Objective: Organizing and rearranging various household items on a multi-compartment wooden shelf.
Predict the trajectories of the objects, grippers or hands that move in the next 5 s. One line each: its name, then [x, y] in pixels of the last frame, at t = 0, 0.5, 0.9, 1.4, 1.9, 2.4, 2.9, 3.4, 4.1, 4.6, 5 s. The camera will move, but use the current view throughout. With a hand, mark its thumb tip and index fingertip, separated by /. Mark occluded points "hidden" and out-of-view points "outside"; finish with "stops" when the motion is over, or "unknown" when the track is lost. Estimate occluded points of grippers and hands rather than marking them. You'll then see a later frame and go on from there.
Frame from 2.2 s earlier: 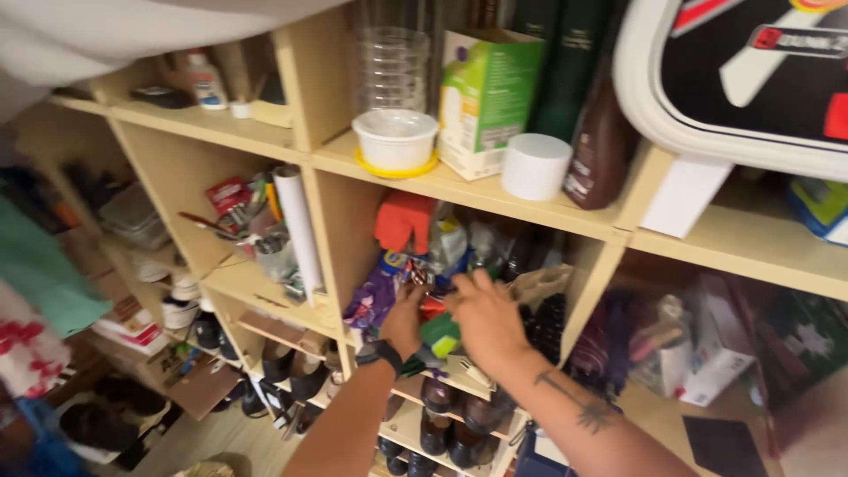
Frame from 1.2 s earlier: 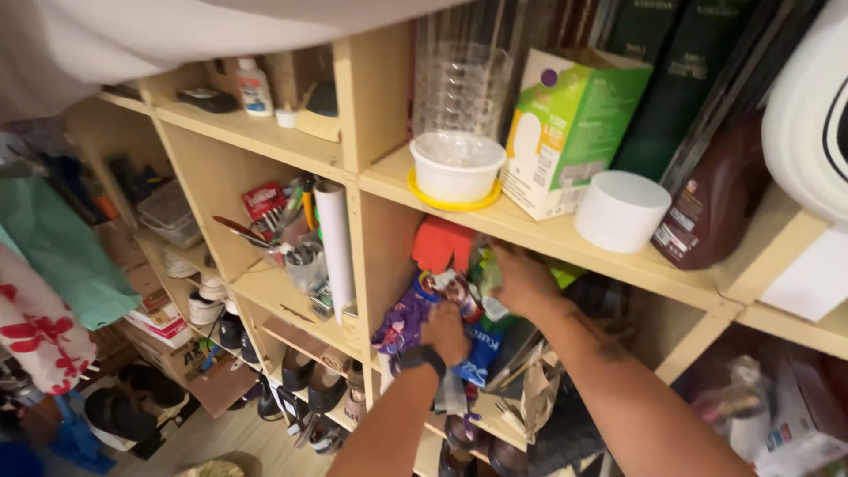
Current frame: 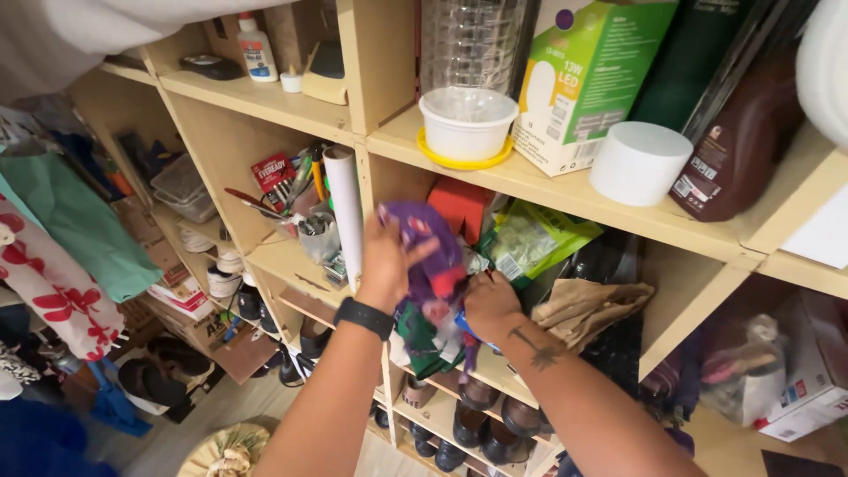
purple floral cloth: [427, 254] [424, 253] [495, 215] [605, 276] outside outside outside outside outside [726, 433] [631, 429]
red Banzai pest sheet pack: hidden hidden hidden outside outside outside [846, 437] [591, 411] [507, 302] [521, 339] [639, 414]
blue Super plastic packet: [466, 322] [482, 323] [496, 324] stops
green cloth glove: [421, 344] [421, 344] [445, 343] [444, 328] [438, 335] stops
left hand: [398, 219]/[400, 209] [405, 235]/[406, 219] [439, 340]/[426, 311] [440, 325]/[431, 297] [574, 365]/[573, 326] outside/[824, 388] [779, 429]/[784, 425] [518, 456]/[512, 438] [463, 373]/[471, 355] [461, 427]/[466, 418] outside/[573, 469]
right hand: [470, 304]/[470, 296] [441, 297]/[448, 266] [521, 221]/[504, 211] [583, 279]/[564, 259] [807, 400]/[801, 389] outside outside outside outside [752, 404]/[743, 381] [638, 421]/[642, 401]

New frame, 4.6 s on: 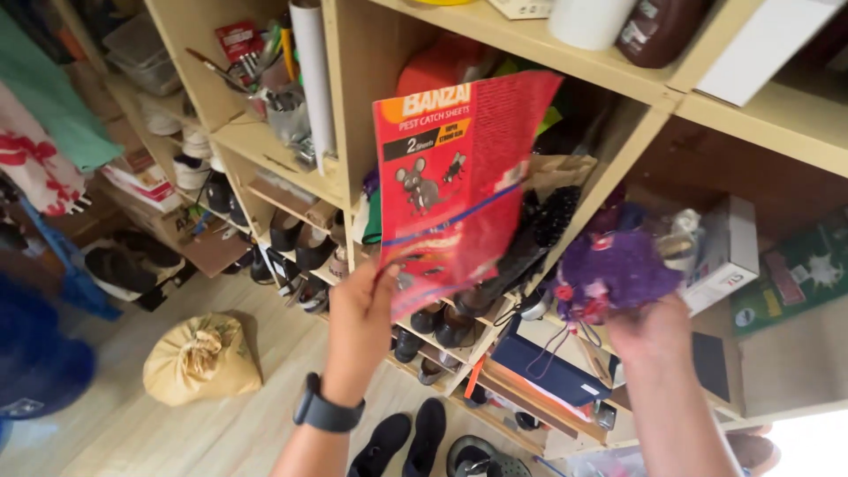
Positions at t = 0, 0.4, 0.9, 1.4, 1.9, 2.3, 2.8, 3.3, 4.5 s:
purple floral cloth: [615, 273] [545, 289] [563, 282] [614, 289] [534, 311] [516, 318] [535, 343] [551, 354] [505, 305]
red Banzai pest sheet pack: [453, 192] [548, 258] [547, 213] [594, 175] [536, 193] [558, 222] [563, 209] [577, 225] [553, 219]
left hand: [395, 271]/[401, 267] [486, 328]/[490, 310] [509, 273]/[528, 248] [540, 266]/[574, 223] [501, 249]/[518, 228] [501, 265]/[532, 242] [525, 258]/[553, 232] [557, 274]/[566, 250] [516, 254]/[552, 229]
right hand: [648, 269]/[645, 251] [560, 298]/[564, 281] [565, 294]/[577, 256] [581, 273]/[597, 260] [524, 295]/[550, 243] [518, 294]/[541, 233] [529, 303]/[570, 233] [538, 315]/[582, 243] [511, 276]/[570, 224]

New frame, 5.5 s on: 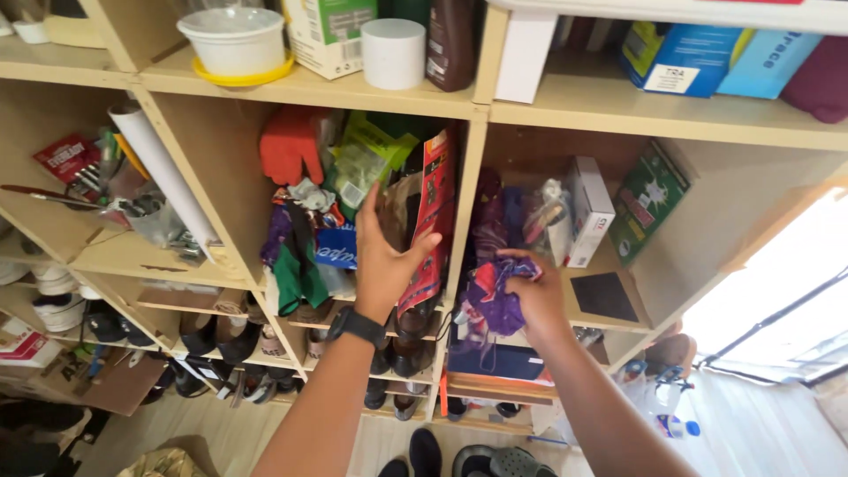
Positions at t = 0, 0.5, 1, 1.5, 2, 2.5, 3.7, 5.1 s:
purple floral cloth: [497, 295] [572, 293] [604, 276] [594, 272] [597, 286] [594, 293] stops
red Banzai pest sheet pack: [429, 223] [441, 220] [441, 220] [441, 220] [441, 220] [441, 220] [432, 223] [340, 181]
left hand: [436, 237]/[371, 183] [523, 251]/[486, 187] [597, 276]/[589, 223] [582, 259]/[598, 215] [616, 226]/[568, 209] [529, 241]/[517, 220] [373, 206]/[347, 171] [300, 176]/[319, 180]
right hand: [506, 290]/[498, 253] [584, 289]/[578, 257] [589, 282]/[617, 250] [570, 296]/[581, 268] [585, 293]/[600, 264] [575, 229]/[622, 212] [446, 245]/[450, 191] [342, 227]/[300, 170]

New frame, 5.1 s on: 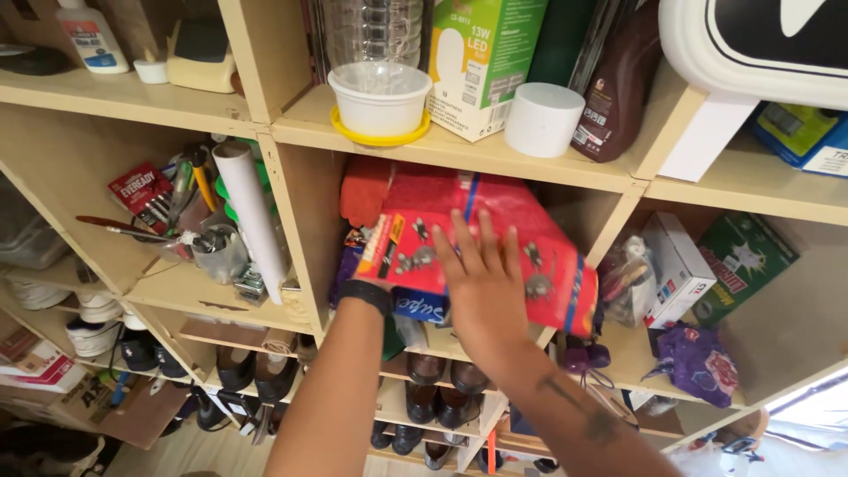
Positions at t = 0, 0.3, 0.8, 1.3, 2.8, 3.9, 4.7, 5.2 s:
red Banzai pest sheet pack: [484, 249] [372, 283] [492, 207] [540, 222] [549, 209] stops
green glue trap pack: [739, 265] [739, 265] [739, 265] [739, 265] [739, 265] [727, 258] [704, 339] [433, 276]
left hand: [383, 220]/[400, 223] [381, 218]/[400, 216] [428, 172]/[432, 170] [447, 178]/[445, 172] [688, 327]/[694, 272] [671, 308]/[644, 260] [642, 339]/[621, 302] [387, 290]/[378, 274]
right hand: [471, 294]/[435, 234] [386, 350]/[342, 311] [465, 208]/[458, 178] [477, 209]/[483, 201] [674, 338]/[715, 278] [737, 265]/[758, 216] [810, 320]/[770, 262] [530, 297]/[530, 240]

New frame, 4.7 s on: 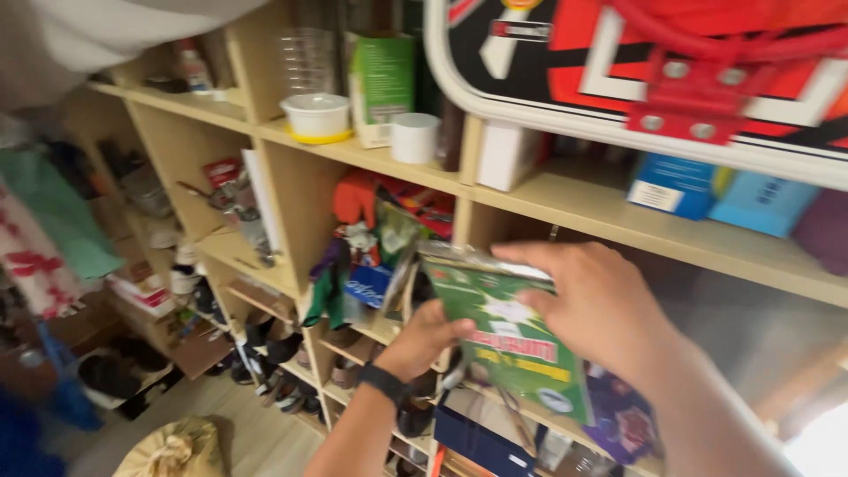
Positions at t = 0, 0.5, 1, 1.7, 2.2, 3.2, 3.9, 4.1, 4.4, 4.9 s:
purple floral cloth: [620, 419] [620, 419] [620, 419] [620, 419] [620, 419] [620, 419] [620, 419] [620, 419] [620, 419] [602, 349]
green glue trap pack: [510, 331] [341, 250] [429, 206] hidden hidden hidden hidden hidden hidden hidden
white CTX LED box: [612, 315] [612, 315] [612, 315] [615, 320] [616, 321] [472, 417] [454, 414] [464, 413] [459, 419] [470, 413]
clear plastic bag of small items: [565, 317] [565, 317] [565, 317] [565, 317] [565, 317] [566, 323] [529, 276] [505, 268] [508, 262] [508, 262]
left hand: [472, 326]/[479, 300] [317, 258]/[319, 248] [418, 201]/[418, 188] [408, 202]/[425, 207] [462, 248]/[454, 229] [465, 430]/[440, 391] [435, 421]/[426, 374] [436, 427]/[428, 382] [429, 430]/[424, 389] [444, 426]/[436, 385]
right hand: [525, 296]/[498, 244] [390, 271]/[394, 226] [405, 279]/[400, 241] [608, 324]/[658, 319] [614, 323]/[634, 326] [549, 310]/[590, 282] [542, 268]/[551, 261] [498, 268]/[510, 252] [538, 305]/[557, 274] [598, 348]/[598, 333]

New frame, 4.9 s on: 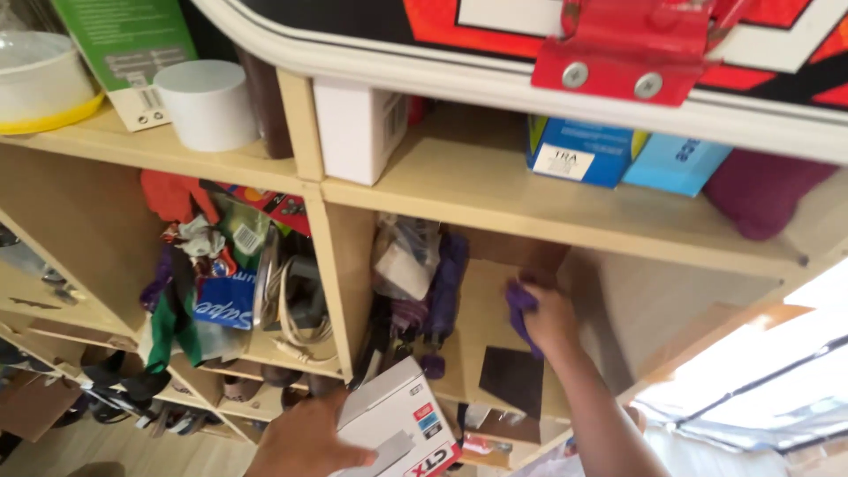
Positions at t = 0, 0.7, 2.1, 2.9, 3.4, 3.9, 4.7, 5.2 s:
purple floral cloth: [525, 313] [521, 303] [512, 316] [507, 373] [505, 370] [512, 349] [526, 283] [503, 279]
white CTX LED box: [395, 427] [386, 401] [357, 447] [397, 412] [429, 378] [434, 359] [423, 313] [416, 315]
dark square sheet: [511, 379] [511, 379] [352, 435] [383, 404] [417, 362] [419, 341] [419, 309] [403, 323]
left hand: [365, 462]/[349, 405] [375, 413]/[341, 383] [339, 443]/[332, 418] [366, 413]/[356, 398] [406, 378]/[388, 371] [410, 348]/[396, 345] [418, 316]/[384, 319] [400, 325]/[372, 326]
right hand: [519, 306]/[518, 289] [509, 329]/[501, 299] [509, 306]/[516, 277] [520, 399]/[492, 375] [520, 379]/[496, 356] [493, 361]/[498, 340] [526, 287]/[532, 277] [472, 298]/[484, 270]

